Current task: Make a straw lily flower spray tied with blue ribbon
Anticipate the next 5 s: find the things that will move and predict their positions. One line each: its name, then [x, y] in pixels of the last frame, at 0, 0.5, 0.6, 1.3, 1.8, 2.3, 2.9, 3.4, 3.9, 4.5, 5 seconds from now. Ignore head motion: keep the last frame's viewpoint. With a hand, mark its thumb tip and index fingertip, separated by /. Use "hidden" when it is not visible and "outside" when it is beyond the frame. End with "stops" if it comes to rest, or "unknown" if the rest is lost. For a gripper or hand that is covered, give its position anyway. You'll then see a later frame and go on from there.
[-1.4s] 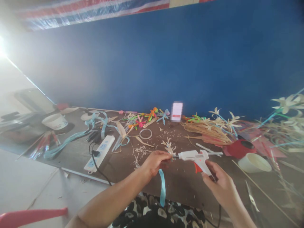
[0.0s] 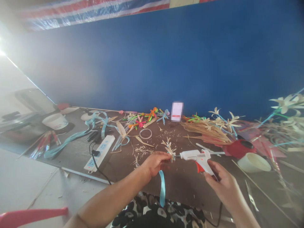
white hot glue gun: [199, 158] [198, 158] [197, 158] [195, 159] [196, 158] [201, 158] [203, 158] [225, 157] [220, 159] stops
single straw lily flower: [170, 152] [170, 151] [169, 151] [169, 150] [170, 150] [171, 151] [172, 152] [175, 152] [175, 152] [177, 154] [174, 155]
left hand: [171, 156]/[171, 157] [171, 155]/[171, 156] [171, 155]/[171, 155] [171, 155]/[170, 155] [171, 155]/[170, 155] [173, 156]/[172, 156] [174, 156]/[175, 157] [177, 155]/[176, 157] [177, 156]/[177, 158] [178, 159]/[179, 161] [176, 159]/[177, 162]
right hand: [205, 172]/[205, 162] [205, 173]/[205, 162] [205, 173]/[204, 162] [204, 174]/[204, 163] [206, 174]/[206, 163] [209, 173]/[210, 163] [209, 173]/[210, 162] [221, 162]/[227, 162] [207, 163]/[207, 158] [185, 161]/[182, 159] [180, 167]/[176, 162]

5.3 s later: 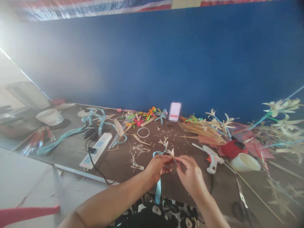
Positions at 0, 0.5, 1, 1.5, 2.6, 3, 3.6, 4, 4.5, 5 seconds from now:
single straw lily flower: [171, 153] [171, 154] [170, 154] [170, 155] [170, 155] [169, 155] [169, 155] [171, 156] [167, 152] [162, 149]
left hand: [172, 158]/[174, 160] [174, 160]/[173, 161] [174, 160]/[175, 159] [174, 162]/[174, 159] [174, 164]/[174, 160] [173, 163]/[173, 164] [171, 159]/[170, 159] [175, 161]/[175, 161] [170, 156]/[170, 156] [165, 153]/[166, 153]
right hand: [180, 164]/[174, 159] [180, 166]/[175, 160] [177, 165]/[174, 161] [177, 164]/[175, 164] [178, 165]/[177, 167] [177, 165]/[175, 165] [183, 168]/[183, 165] [180, 167]/[178, 165] [208, 162]/[212, 162] [211, 168]/[210, 166]

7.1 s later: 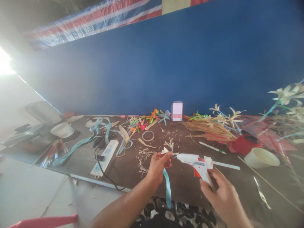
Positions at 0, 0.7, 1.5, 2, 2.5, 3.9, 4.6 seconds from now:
white hot glue gun: [199, 164] [201, 163] [200, 163] [213, 164] [202, 169] [198, 168] [199, 168]
right hand: [204, 181]/[202, 172] [205, 179]/[203, 171] [205, 179]/[203, 171] [207, 176]/[206, 171] [197, 175]/[193, 178] [193, 177]/[200, 195] [193, 176]/[197, 191]

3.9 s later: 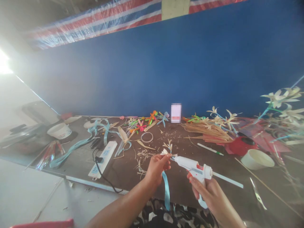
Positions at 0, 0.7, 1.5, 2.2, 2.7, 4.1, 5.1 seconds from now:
white hot glue gun: [196, 169] [197, 169] [199, 169] [214, 160] [221, 156] stops
single straw lily flower: [165, 153] [165, 152] [165, 151] [169, 150] [170, 154] [172, 159] [179, 173]
left hand: [170, 155]/[172, 156] [170, 154]/[172, 155] [170, 154]/[172, 155] [171, 153]/[173, 155] [174, 155]/[175, 160] [177, 165]/[178, 164] [179, 177]/[179, 175]
right hand: [191, 177]/[198, 196] [191, 177]/[195, 192] [193, 176]/[194, 185] unknown

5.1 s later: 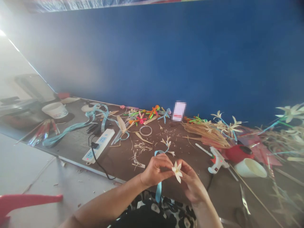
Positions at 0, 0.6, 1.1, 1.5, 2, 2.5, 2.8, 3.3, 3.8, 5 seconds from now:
single straw lily flower: [177, 171] [170, 158] [168, 170] [168, 168] [167, 160] [164, 156] [166, 159] [167, 159] [170, 162] [186, 157]
left hand: [177, 175]/[178, 173] [171, 166]/[171, 168] [170, 177]/[168, 174] [170, 174]/[170, 173] [168, 167]/[168, 167] [165, 162]/[166, 163] [167, 163]/[168, 164] [168, 165]/[168, 165] [169, 168]/[170, 170] [163, 151]/[164, 151]
right hand: [178, 171]/[179, 168] [182, 172]/[180, 170] [173, 175]/[173, 181] [172, 173]/[173, 176] [171, 169]/[170, 172] [173, 167]/[172, 163] [171, 166]/[169, 168] [170, 167]/[169, 169] [172, 168]/[170, 167] [183, 161]/[184, 161]

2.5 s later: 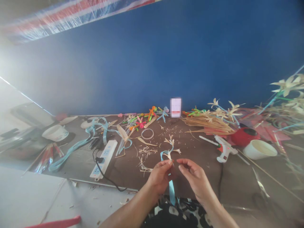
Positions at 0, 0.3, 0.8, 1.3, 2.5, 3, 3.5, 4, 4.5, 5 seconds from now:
single straw lily flower: [170, 157] [172, 159] [172, 160] [176, 162] [192, 153] [184, 141] [182, 146] [183, 149] stops
straw lily spray with blue ribbon: [171, 148] [171, 148] [171, 148] [171, 148] [169, 150] [170, 147] [171, 151] [175, 156] [176, 158] [176, 159]
left hand: [171, 163]/[173, 163] [173, 164]/[175, 164] [174, 166]/[175, 165] [176, 168]/[178, 171] [167, 152]/[169, 151] [175, 152]/[172, 151] [173, 160]/[175, 159] [177, 165]/[180, 162] [177, 166]/[183, 163] [178, 166]/[179, 163]
right hand: [180, 166]/[178, 162] [177, 166]/[176, 168] [177, 167]/[176, 169] [178, 168]/[177, 168] [189, 158]/[190, 158] [183, 144]/[184, 145] [181, 150]/[181, 149] [181, 157]/[181, 156] [181, 161]/[180, 160] [180, 161]/[182, 161]

